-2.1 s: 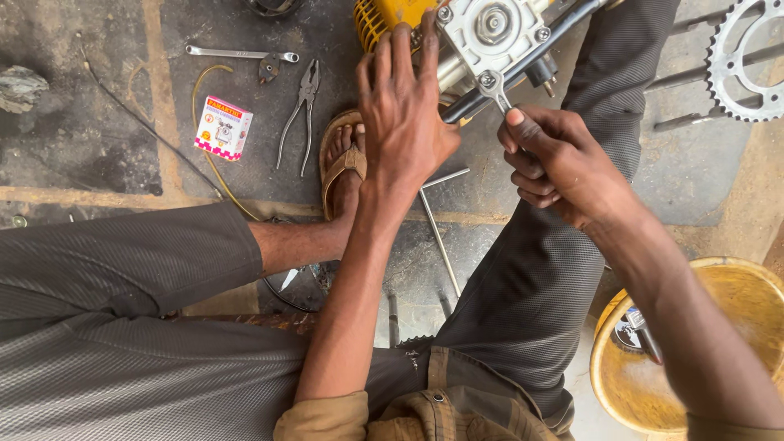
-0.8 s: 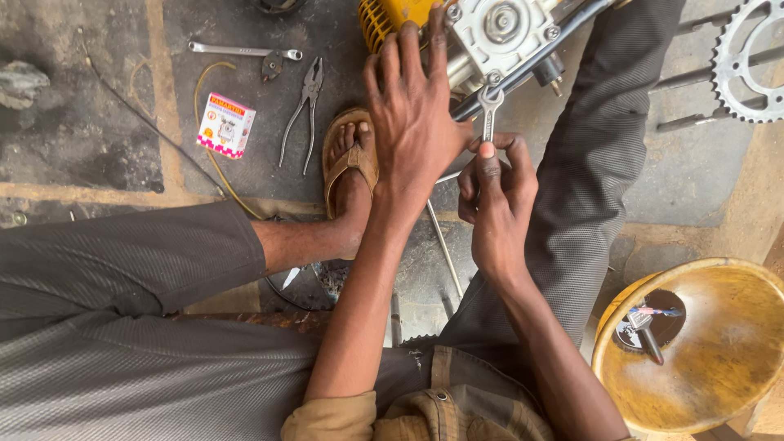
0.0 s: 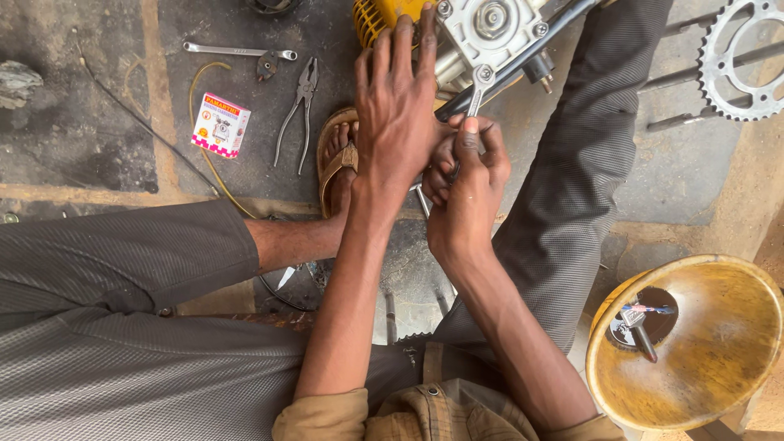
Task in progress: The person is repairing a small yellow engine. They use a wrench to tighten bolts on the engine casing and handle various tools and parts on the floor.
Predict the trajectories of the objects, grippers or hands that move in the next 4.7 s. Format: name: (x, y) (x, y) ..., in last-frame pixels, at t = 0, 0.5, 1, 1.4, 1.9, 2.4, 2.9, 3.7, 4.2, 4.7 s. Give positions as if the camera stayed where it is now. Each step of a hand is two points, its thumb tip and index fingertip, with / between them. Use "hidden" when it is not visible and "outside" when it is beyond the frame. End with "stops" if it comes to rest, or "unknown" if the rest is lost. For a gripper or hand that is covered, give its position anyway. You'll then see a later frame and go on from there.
silver open-ended wrench: (474, 108) (479, 111) (481, 110) (543, 230) (480, 154) (500, 107) (507, 102) (666, 170) (556, 115) (522, 18)
left hand: (461, 108)/(420, 8) (458, 118)/(424, 8) (471, 123)/(430, 7) (405, 98)/outside (426, 114)/outside (429, 108)/outside (416, 106)/(411, 3) (387, 90)/(412, 14) (397, 110)/(413, 7) (392, 107)/(412, 7)
right hand: (469, 120)/(454, 127) (479, 125)/(461, 142) (482, 125)/(463, 156) (551, 209)/(530, 239) (478, 166)/(463, 168) (502, 122)/(482, 127) (513, 114)/(495, 122) (658, 177)/(638, 196) (567, 133)/(555, 122) (533, 19)/(531, 18)

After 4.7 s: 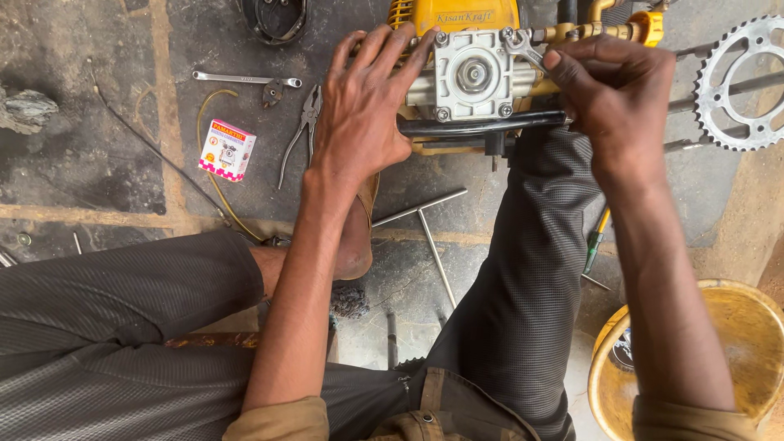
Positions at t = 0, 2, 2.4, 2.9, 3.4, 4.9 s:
silver open-ended wrench: (537, 56) hidden outside (447, 121) (413, 101) (420, 29)
left hand: (401, 132)/(425, 38) (394, 124)/(427, 32) (415, 142)/(433, 32) (412, 145)/(420, 34) (388, 142)/(409, 41) (412, 22)/(421, 18)

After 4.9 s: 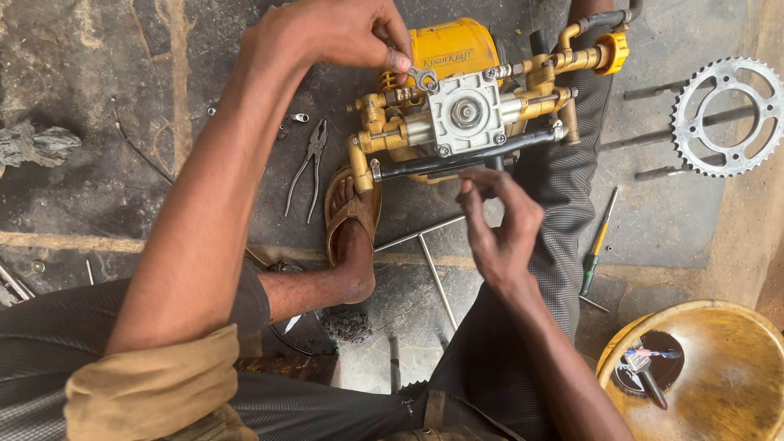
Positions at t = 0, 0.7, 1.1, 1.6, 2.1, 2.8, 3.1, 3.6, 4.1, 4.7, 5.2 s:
silver open-ended wrench: (414, 75) (420, 81) (424, 86) (405, 73) (413, 85) (412, 84) (413, 87) (405, 85) (409, 91) (415, 93) (414, 95)
left hand: (406, 69)/(414, 65) (411, 90)/(414, 69) (410, 89)/(421, 78) (391, 83)/(406, 80) (402, 86)/(411, 75) (404, 82)/(403, 68) (407, 92)/(414, 75) (397, 87)/(402, 72) (402, 98)/(405, 81) (414, 96)/(411, 85) (409, 98)/(408, 89)
right hand: (468, 180)/(464, 174) (508, 84)/(501, 77) (508, 87)/(499, 74) (507, 91)/(495, 78) (500, 91)/(490, 79) (501, 93)/(491, 78) (500, 93)/(490, 77) (503, 91)/(492, 77) (502, 92)/(490, 76) (503, 91)/(492, 77) (508, 92)/(495, 79)

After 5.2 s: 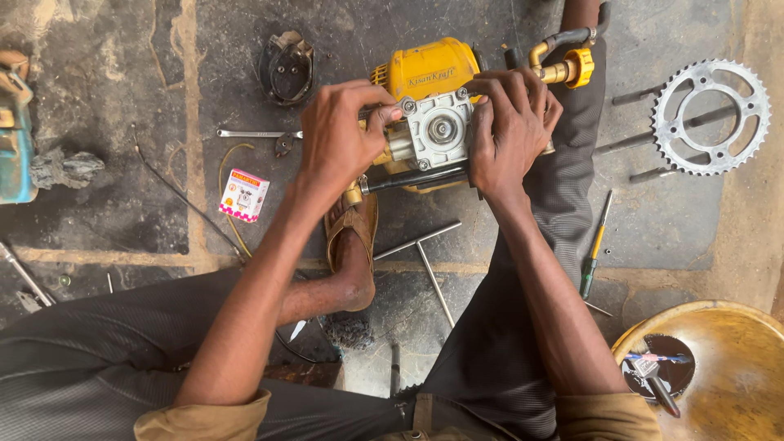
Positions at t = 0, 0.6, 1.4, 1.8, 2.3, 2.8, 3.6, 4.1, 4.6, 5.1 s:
silver open-ended wrench: (398, 109) (400, 112) (381, 117) (383, 119) (397, 124) (389, 140) (373, 173) (397, 195) (495, 207) (514, 184)
left hand: (394, 111)/(392, 104) (384, 123)/(388, 102) (404, 195)/(363, 112) (411, 188)/(364, 124) (385, 167)/(381, 123) (425, 176)/(451, 147) (372, 162)/(375, 162) (410, 176)/(415, 157) (485, 188)/(483, 171) (464, 182)/(464, 177)
right hand: (481, 103)/(471, 92) (474, 106)/(471, 87) (481, 97)/(472, 84) (483, 98)/(472, 84) (477, 92)/(471, 80) (476, 97)/(473, 80) (464, 142)/(478, 144) (452, 191)/(464, 175) (510, 231)/(494, 242) (529, 195)/(540, 181)

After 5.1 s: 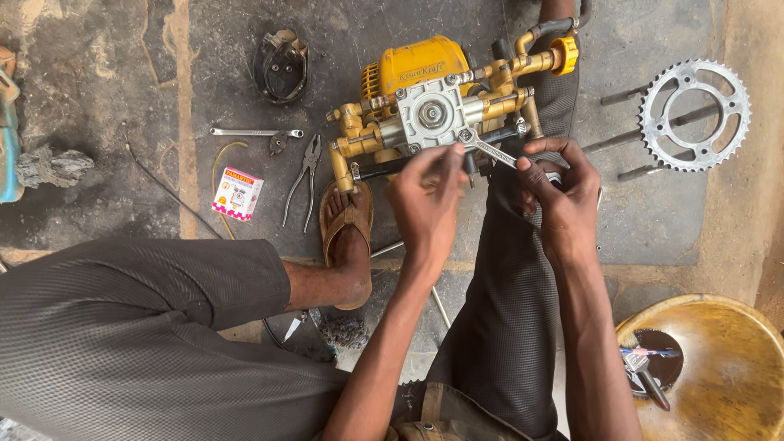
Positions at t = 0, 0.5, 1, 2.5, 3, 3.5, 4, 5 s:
silver open-ended wrench: (505, 158) (504, 117) (503, 117) (525, 138) (418, 82) (531, 63) (490, 40) (534, 75)
small yellow engine with pump: (431, 105) (428, 108) (428, 108) (441, 112) stops
left hand: (459, 157)/(458, 155) (429, 138)/(410, 96) (442, 139)/(431, 111) (454, 161)/(420, 90) (457, 158)/(407, 84) (473, 159)/(425, 84) (473, 161)/(416, 77) (424, 91)/(418, 84)
right hand: (519, 167)/(529, 154) (530, 84)/(547, 66) (507, 62)/(502, 27) (561, 127)/(565, 125) (409, 57)/(408, 43) (577, 45)/(582, 46) outside (488, 81)/(477, 77)

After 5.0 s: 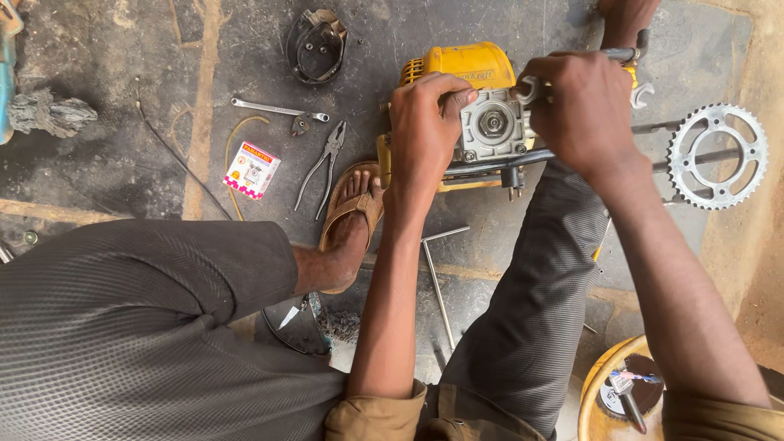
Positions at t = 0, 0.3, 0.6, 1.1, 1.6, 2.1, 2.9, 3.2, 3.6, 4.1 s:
silver open-ended wrench: (586, 92) (581, 76) (589, 79) (599, 81) (584, 73) (598, 78) (583, 77) (608, 138) (610, 148) (596, 149)
right hand: (535, 91)/(526, 85) (528, 100)/(521, 77) (524, 86)/(531, 86) (524, 86)/(533, 74) (526, 75)/(530, 77) (517, 81)/(533, 68) (531, 81)/(533, 76) (538, 130)/(553, 126) (541, 150)/(551, 132) (530, 142)/(543, 134)

